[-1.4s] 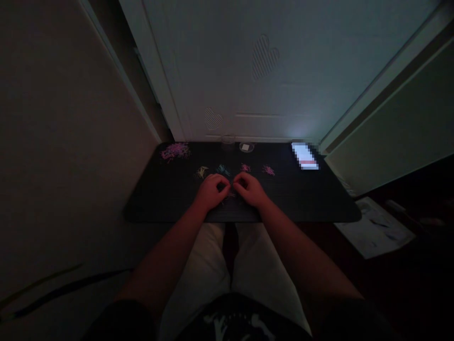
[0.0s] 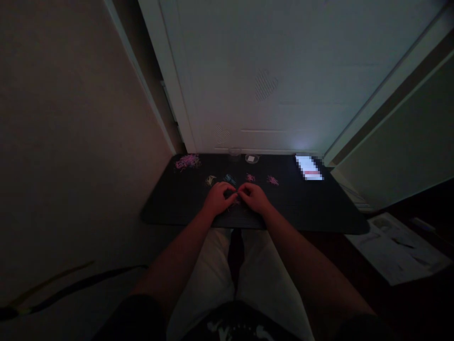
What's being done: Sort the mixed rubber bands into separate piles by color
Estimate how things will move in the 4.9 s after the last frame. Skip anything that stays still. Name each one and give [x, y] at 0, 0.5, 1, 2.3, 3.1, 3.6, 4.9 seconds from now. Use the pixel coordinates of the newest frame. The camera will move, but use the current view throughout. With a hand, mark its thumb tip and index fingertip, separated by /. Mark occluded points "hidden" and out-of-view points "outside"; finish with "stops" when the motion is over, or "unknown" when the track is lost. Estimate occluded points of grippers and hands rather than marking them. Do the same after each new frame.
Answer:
yellow rubber band: [237, 192] [227, 184] [208, 182] [242, 214] [237, 208] [227, 188] [232, 173]
left hand: [235, 195]/[235, 192] [225, 184]/[225, 186] [207, 180]/[205, 180] [239, 221]/[239, 219] [233, 216]/[233, 216] [223, 195]/[224, 194] [229, 174]/[229, 175]
right hand: [239, 193]/[238, 194] [243, 188]/[243, 191] [251, 206]/[247, 204] [241, 216]/[240, 216] [239, 217]/[236, 211] [248, 198]/[244, 188] [235, 172]/[235, 175]

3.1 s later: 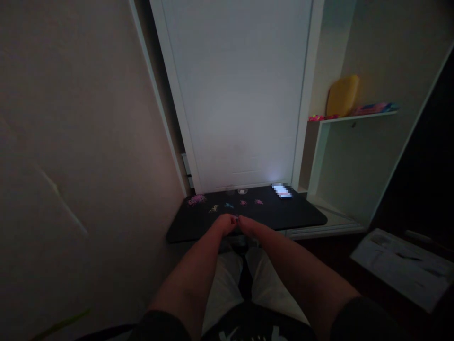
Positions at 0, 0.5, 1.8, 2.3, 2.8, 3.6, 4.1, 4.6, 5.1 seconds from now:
yellow rubber band: [237, 221] [228, 205] [230, 198] [233, 203] stops
left hand: [235, 226]/[235, 227] [226, 210]/[226, 210] [228, 199]/[228, 201] [232, 205]/[232, 206] stops
right hand: [239, 227]/[237, 225] [243, 211]/[239, 206] [232, 197]/[232, 199] [233, 201]/[234, 204] [235, 199]/[237, 203] [234, 201]/[236, 204] [234, 204]/[235, 205] stops

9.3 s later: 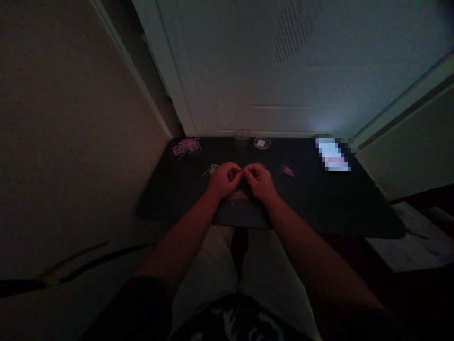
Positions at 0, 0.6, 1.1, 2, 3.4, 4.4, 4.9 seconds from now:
yellow rubber band: [243, 170] [242, 170] [242, 172] [242, 171] [241, 172] [203, 171] [206, 169]
left hand: [241, 174]/[240, 173] [240, 174]/[239, 174] [241, 174]/[240, 176] [239, 173]/[238, 175] [240, 174]/[238, 176] [200, 170]/[201, 172] [200, 169]/[205, 167]

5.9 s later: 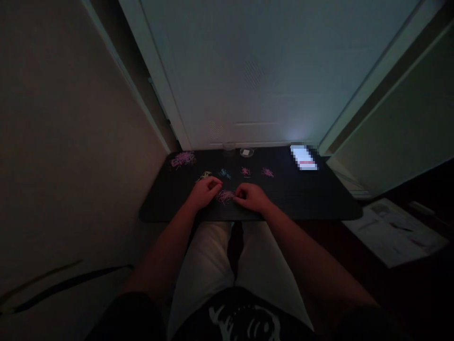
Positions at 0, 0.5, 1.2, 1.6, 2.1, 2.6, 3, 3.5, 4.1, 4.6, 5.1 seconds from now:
pink rubber band: hidden [236, 193] [234, 193] [234, 193] [236, 191] [238, 189] [239, 188] [236, 185] [231, 177] stops
left hand: [221, 186]/[222, 185] [229, 187]/[230, 185] [219, 192]/[226, 187] [221, 194]/[227, 188] [221, 193]/[226, 188] [222, 193]/[227, 189] [223, 193]/[227, 188] [229, 189]/[228, 184] [230, 180]/[231, 181] [228, 178]/[229, 179] [228, 180]/[230, 177]
right hand: [235, 199]/[237, 197] [238, 196]/[238, 196] [236, 193]/[236, 193] [238, 194]/[236, 193] [239, 193]/[237, 192] [241, 190]/[240, 189] [241, 189]/[239, 188] [238, 183]/[236, 183] [232, 178]/[231, 179] stops

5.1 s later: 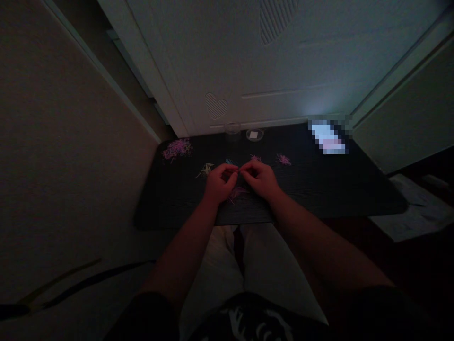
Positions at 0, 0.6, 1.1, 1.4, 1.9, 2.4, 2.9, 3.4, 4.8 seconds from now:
left hand: [236, 174]/[238, 170] [236, 173]/[237, 172] [237, 174]/[237, 172] [237, 174]/[237, 173] [237, 175]/[236, 175] [240, 179]/[239, 179] [238, 176]/[237, 176] [231, 170]/[229, 170] [237, 174]/[237, 174]

